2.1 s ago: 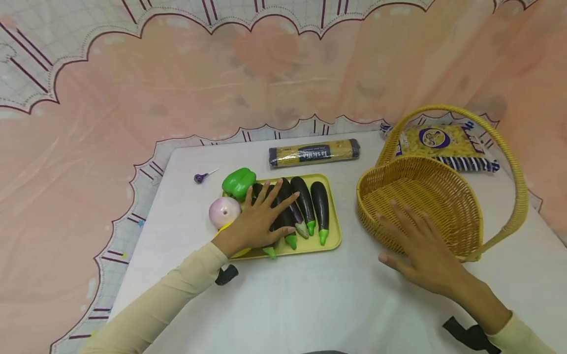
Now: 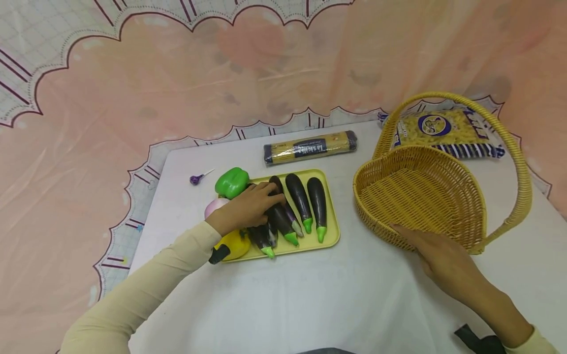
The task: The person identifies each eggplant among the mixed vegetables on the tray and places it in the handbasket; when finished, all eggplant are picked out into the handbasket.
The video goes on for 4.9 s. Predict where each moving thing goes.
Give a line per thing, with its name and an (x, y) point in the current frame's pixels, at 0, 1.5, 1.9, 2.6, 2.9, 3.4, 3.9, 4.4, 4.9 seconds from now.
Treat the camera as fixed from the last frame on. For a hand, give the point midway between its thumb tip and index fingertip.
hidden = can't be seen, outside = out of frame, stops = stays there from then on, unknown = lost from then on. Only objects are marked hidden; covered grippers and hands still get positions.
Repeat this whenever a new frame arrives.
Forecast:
dark eggplant with green stem: (279, 216) (284, 209) (288, 207) (298, 195) (304, 189) (313, 184) (320, 180) (329, 179) (342, 177)
left hand: (271, 210) (274, 207) (277, 204) (288, 194) (292, 190) (301, 186) (306, 181) (316, 179) (326, 178)

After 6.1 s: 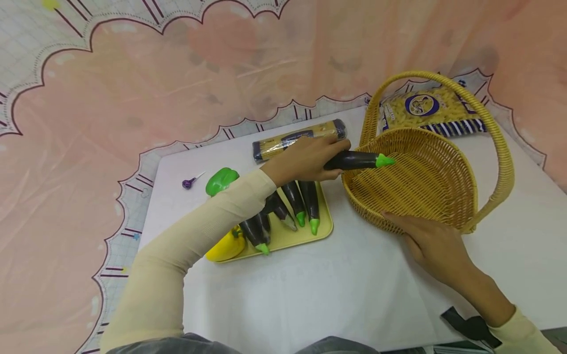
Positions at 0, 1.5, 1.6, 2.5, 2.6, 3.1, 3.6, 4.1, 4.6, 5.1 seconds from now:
dark eggplant with green stem: (355, 160) (397, 159) (400, 161) (418, 164) (421, 165) (426, 164) (423, 169) (420, 174) (411, 171) (411, 171)
left hand: (339, 161) (384, 157) (387, 156) (409, 157) (412, 157) (419, 155) (422, 155) (421, 155) (398, 166) (353, 172)

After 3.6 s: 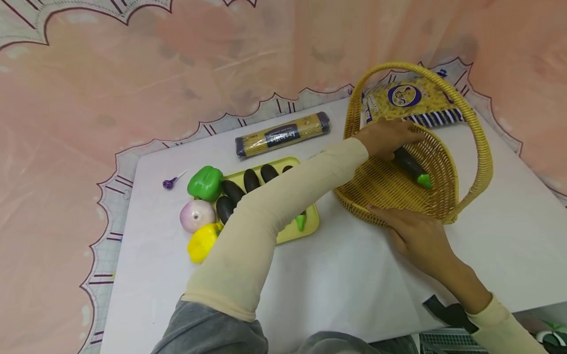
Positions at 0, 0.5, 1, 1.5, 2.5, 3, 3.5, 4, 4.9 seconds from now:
dark eggplant with green stem: (407, 162) (403, 167) (386, 171) stops
dark eggplant with green stem: (301, 214) (301, 214) (301, 214) (301, 214) (301, 214) (282, 201) (283, 199) (283, 200) (280, 192)
left hand: (405, 148) (404, 148) (382, 160) (337, 168) (296, 188) (293, 195) (292, 196) (291, 194) (286, 183)

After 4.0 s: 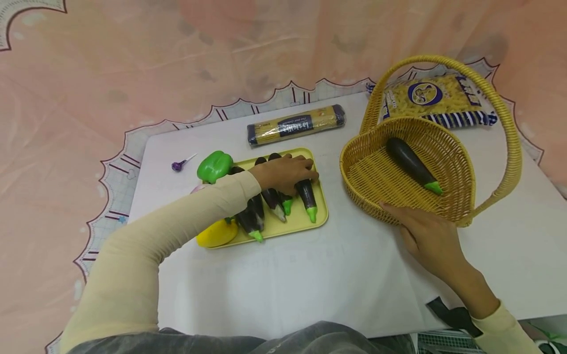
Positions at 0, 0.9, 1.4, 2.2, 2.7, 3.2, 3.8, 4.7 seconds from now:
dark eggplant with green stem: (306, 190) (305, 179) (320, 164) (359, 161) (386, 161) (408, 163) (409, 164) (398, 177)
left hand: (301, 187) (298, 175) (311, 161) (353, 157) (376, 157) (400, 153) stops

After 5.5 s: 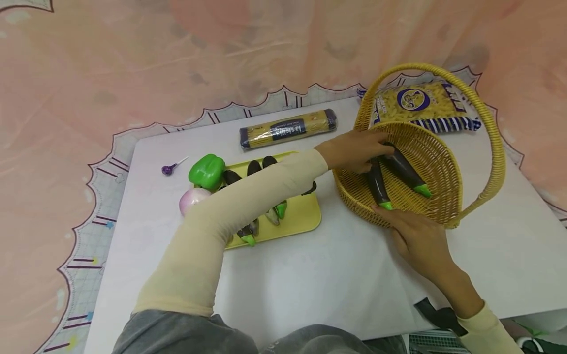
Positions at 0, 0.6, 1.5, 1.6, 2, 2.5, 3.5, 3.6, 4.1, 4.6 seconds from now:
dark eggplant with green stem: (277, 197) (277, 197) (277, 197) (277, 197) (277, 197) (279, 185) (284, 184) (284, 184) (284, 181) (287, 176)
left hand: (377, 162) (346, 164) (287, 176) (284, 176) (277, 179) (278, 182) (278, 184) (277, 184) (277, 181) (280, 176)

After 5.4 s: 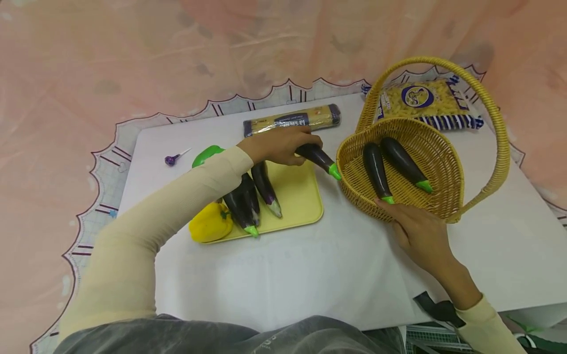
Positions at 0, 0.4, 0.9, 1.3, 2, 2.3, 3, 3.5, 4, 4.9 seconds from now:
dark eggplant with green stem: (317, 155) (336, 153) (364, 154) (383, 153) (403, 163) (408, 167) (409, 171) (403, 172) stops
left hand: (307, 156) (326, 152) (352, 153) (366, 151) (388, 156) (397, 157) (403, 157) (395, 154) (372, 161) (294, 168)

